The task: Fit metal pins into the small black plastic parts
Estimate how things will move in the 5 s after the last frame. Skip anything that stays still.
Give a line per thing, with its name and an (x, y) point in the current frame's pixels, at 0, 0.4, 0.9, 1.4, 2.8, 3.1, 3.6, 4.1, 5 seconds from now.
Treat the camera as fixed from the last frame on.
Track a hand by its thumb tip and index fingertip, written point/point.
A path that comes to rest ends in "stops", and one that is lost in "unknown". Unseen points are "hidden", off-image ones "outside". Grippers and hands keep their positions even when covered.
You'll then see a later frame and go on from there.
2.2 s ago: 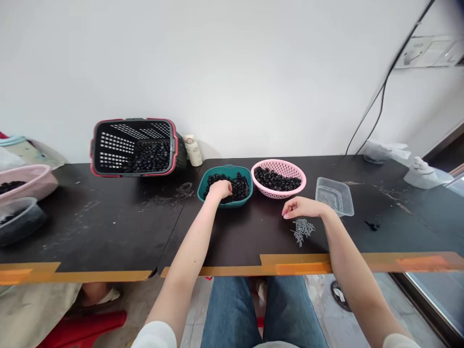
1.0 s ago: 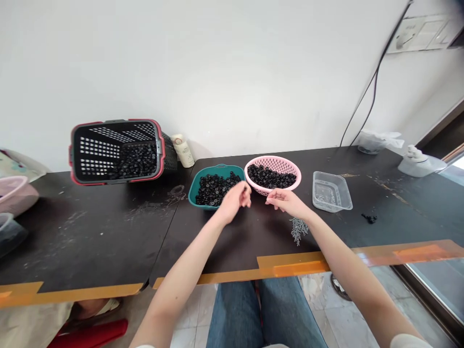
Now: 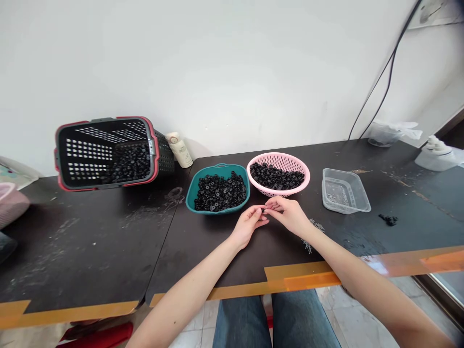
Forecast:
right hand: (267, 210)/(265, 207) (270, 212)/(268, 212) (266, 213)/(264, 206) (276, 187)/(285, 189) (268, 207)/(269, 204) (267, 208)/(267, 204) stops

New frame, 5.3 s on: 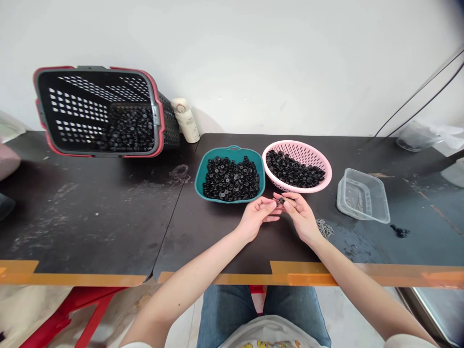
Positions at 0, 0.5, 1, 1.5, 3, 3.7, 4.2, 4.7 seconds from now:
left hand: (277, 205)/(275, 205) (277, 205)/(276, 205) (277, 205)/(276, 205) (277, 205)/(275, 206) (281, 216)/(284, 197) (278, 214)/(282, 206) (278, 213)/(283, 202) (279, 215)/(284, 208)
right hand: (286, 204)/(283, 196) (284, 205)/(282, 199) (284, 206)/(282, 200) (284, 206)/(283, 200) (286, 209)/(281, 203) (285, 212)/(286, 212) (284, 209)/(284, 208) (283, 212)/(292, 209)

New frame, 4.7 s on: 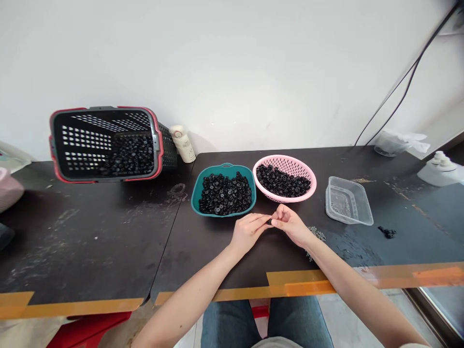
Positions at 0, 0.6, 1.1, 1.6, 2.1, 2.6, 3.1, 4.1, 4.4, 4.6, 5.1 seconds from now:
small black plastic part: (270, 221) (267, 221) (268, 221) (268, 219) (271, 218) hidden hidden hidden (192, 237) stops
small black plastic part: hidden hidden hidden hidden hidden hidden hidden hidden (277, 230) (269, 222) (266, 217)
small metal pin: hidden hidden hidden hidden hidden hidden hidden hidden hidden (305, 225) (269, 216)
left hand: (270, 225)/(274, 218) (267, 225)/(268, 219) (267, 225)/(270, 216) (268, 224)/(270, 215) (273, 234)/(271, 236) (220, 208)/(214, 210) (221, 209)/(217, 208) (240, 196)/(240, 198) (284, 236)/(281, 231) (272, 221)/(273, 219) (272, 224)/(266, 218)
right hand: (273, 222)/(281, 219) (269, 222)/(270, 218) (271, 223)/(264, 227) (269, 221)/(269, 228) (274, 217)/(271, 221) (237, 243)/(228, 234) unknown

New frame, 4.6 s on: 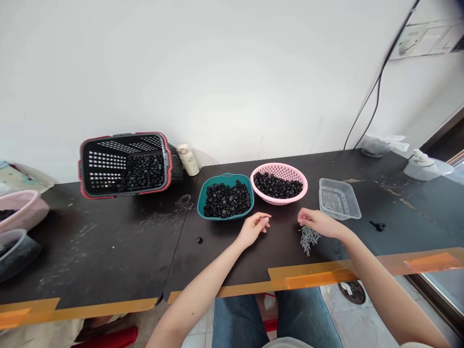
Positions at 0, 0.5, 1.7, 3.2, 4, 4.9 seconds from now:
small metal pin: (299, 222) (266, 215) stops
left hand: (269, 219)/(271, 219) (269, 222)/(264, 218) (270, 222)/(265, 219) (265, 216)/(268, 225) stops
right hand: (299, 221)/(299, 224) (267, 216)/(266, 213) (271, 218)/(274, 217) (267, 220)/(268, 222) (269, 221)/(265, 218) (271, 220)/(266, 217)

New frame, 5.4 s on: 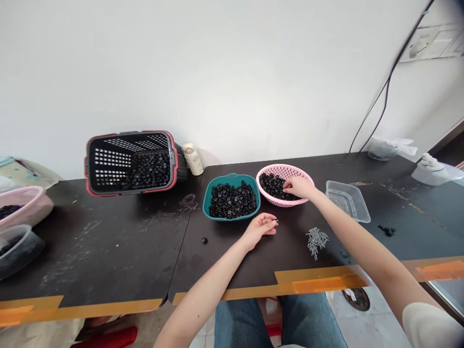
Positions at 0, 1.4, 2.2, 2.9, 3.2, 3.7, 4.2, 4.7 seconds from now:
right hand: (284, 188)/(283, 189) (279, 213)/(275, 208) (275, 218)/(273, 211) stops

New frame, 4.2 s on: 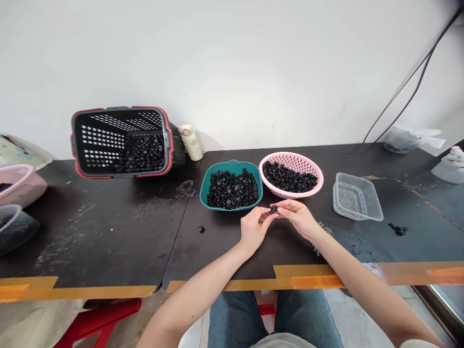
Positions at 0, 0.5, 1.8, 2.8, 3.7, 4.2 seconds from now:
small black plastic part: (273, 209) (273, 209) (275, 219) (275, 213) stops
left hand: (275, 217)/(272, 211) (276, 217)/(270, 213) (282, 224)/(275, 219) (277, 219)/(274, 216) stops
right hand: (279, 211)/(276, 206) (278, 211)/(274, 206) (279, 222)/(277, 224) (280, 218)/(272, 207) (281, 211)/(275, 207) (279, 211)/(278, 210)

